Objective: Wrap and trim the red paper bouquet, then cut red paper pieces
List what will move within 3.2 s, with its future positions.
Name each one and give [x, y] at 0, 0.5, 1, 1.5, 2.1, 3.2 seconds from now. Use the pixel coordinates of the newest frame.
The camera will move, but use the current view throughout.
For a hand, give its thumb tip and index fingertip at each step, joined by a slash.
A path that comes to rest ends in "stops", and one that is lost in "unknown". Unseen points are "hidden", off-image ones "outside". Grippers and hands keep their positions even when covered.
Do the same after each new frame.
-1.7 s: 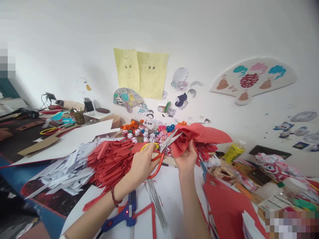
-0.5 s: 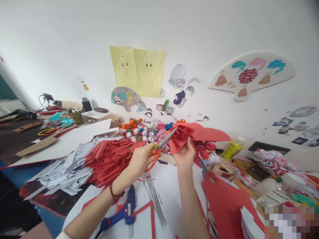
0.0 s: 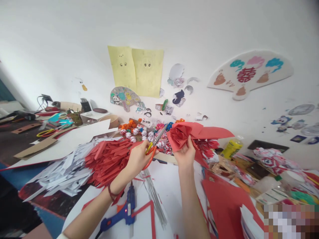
scissors with yellow and orange handles: [154, 144] [147, 147] [142, 154] [140, 152] [148, 156] [148, 157]
red paper flower bouquet: [194, 136] [199, 132] [204, 127] [193, 128] [178, 142] hidden
left hand: [156, 150]/[150, 149] [149, 155]/[143, 149] [143, 161]/[138, 156] [142, 158]/[136, 155] [152, 158]/[148, 154] [139, 191]/[143, 182]

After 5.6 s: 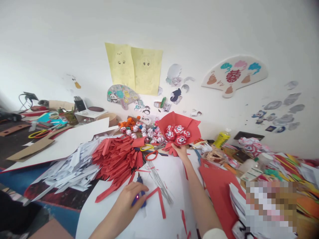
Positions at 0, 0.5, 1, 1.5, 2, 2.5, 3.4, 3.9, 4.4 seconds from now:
scissors with yellow and orange handles: [155, 149] [155, 149] [155, 149] [156, 148] [158, 144] [167, 138] stops
red paper flower bouquet: [177, 133] [178, 136] [195, 127] [197, 126] [210, 128] [209, 131] [203, 130] stops
left hand: [146, 194]/[149, 194] [147, 196]/[151, 196] [149, 173]/[151, 169] [155, 151]/[152, 149] [157, 147]/[154, 145] [168, 149]/[164, 138] [172, 146]/[164, 137] [170, 144]/[166, 141] [169, 144]/[165, 143]
right hand: [173, 144]/[173, 144] [182, 139]/[182, 137] [181, 135]/[183, 132] [193, 125]/[187, 121] [200, 126]/[195, 121] [201, 127]/[195, 121] [196, 127]/[189, 123] [197, 127]/[191, 123] [198, 127]/[191, 122]

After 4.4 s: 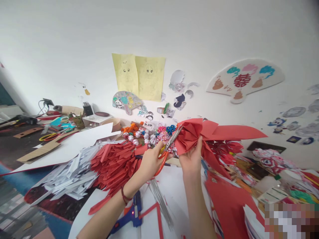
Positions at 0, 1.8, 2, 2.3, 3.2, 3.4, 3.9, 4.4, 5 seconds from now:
scissors with yellow and orange handles: [166, 148] [170, 144] [170, 143] [170, 143] [167, 143] [166, 143] [167, 144] [168, 146] [168, 142]
red paper flower bouquet: [207, 141] [205, 139] [204, 138] [201, 139] [199, 139] [198, 139] [201, 140] stops
left hand: [168, 153]/[164, 153] [169, 152]/[165, 144] [168, 151]/[165, 143] [168, 149]/[164, 143] [163, 147]/[161, 143] [163, 147]/[159, 145] [165, 149]/[160, 148] [165, 153]/[162, 142] [167, 148]/[163, 140]
right hand: [201, 136]/[194, 130] [202, 137]/[197, 132] [199, 139]/[194, 134] [195, 140]/[194, 136] [196, 140]/[196, 140] [197, 140]/[196, 139] unknown

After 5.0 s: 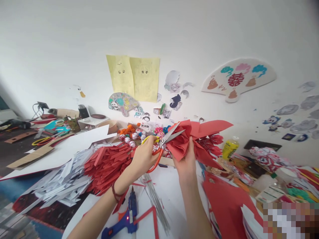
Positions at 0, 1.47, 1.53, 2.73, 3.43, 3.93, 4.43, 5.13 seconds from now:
scissors with yellow and orange handles: [161, 143] [160, 143] [160, 143] [154, 148] [162, 144] [161, 144] [161, 145] [154, 146]
left hand: [161, 150]/[158, 141] [160, 149]/[156, 148] [160, 149]/[155, 149] [155, 154]/[151, 143] [160, 149]/[157, 140] [158, 148]/[155, 142] [156, 148]/[154, 144] [152, 152]/[147, 146]
right hand: [190, 136]/[184, 132] [190, 138]/[183, 132] [190, 138]/[183, 132] [198, 138]/[197, 134] [191, 138]/[189, 137] [191, 139]/[191, 141] [190, 139]/[190, 136] [199, 138]/[194, 135]

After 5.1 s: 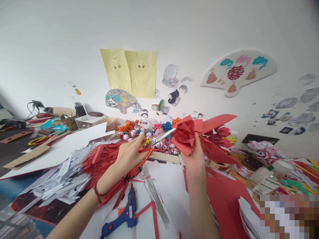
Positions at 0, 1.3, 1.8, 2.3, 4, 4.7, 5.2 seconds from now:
scissors with yellow and orange handles: [152, 143] [146, 158] [141, 154] [149, 149] [148, 141] [156, 143] [156, 144]
red paper flower bouquet: [201, 135] [212, 120] [198, 126] [185, 133] [191, 135] [191, 138] [192, 138]
left hand: [150, 149]/[145, 143] [144, 163]/[141, 156] [139, 156]/[136, 149] [147, 152]/[143, 146] [149, 150]/[145, 139] [156, 151]/[152, 142] [154, 152]/[151, 145]
right hand: [197, 133]/[192, 131] [190, 131]/[190, 138] unknown

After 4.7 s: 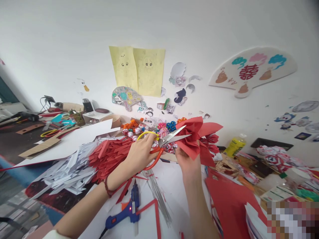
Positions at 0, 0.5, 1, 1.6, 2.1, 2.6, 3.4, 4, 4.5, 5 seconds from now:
scissors with yellow and orange handles: [162, 141] [161, 142] [162, 143] [162, 143] [162, 143] [158, 142] [157, 140] stops
left hand: [161, 149]/[157, 140] [160, 150]/[156, 143] [160, 150]/[155, 145] [161, 150]/[155, 148] [161, 151]/[155, 143] [157, 148]/[153, 140] [153, 145]/[150, 137] [155, 146]/[149, 140] stops

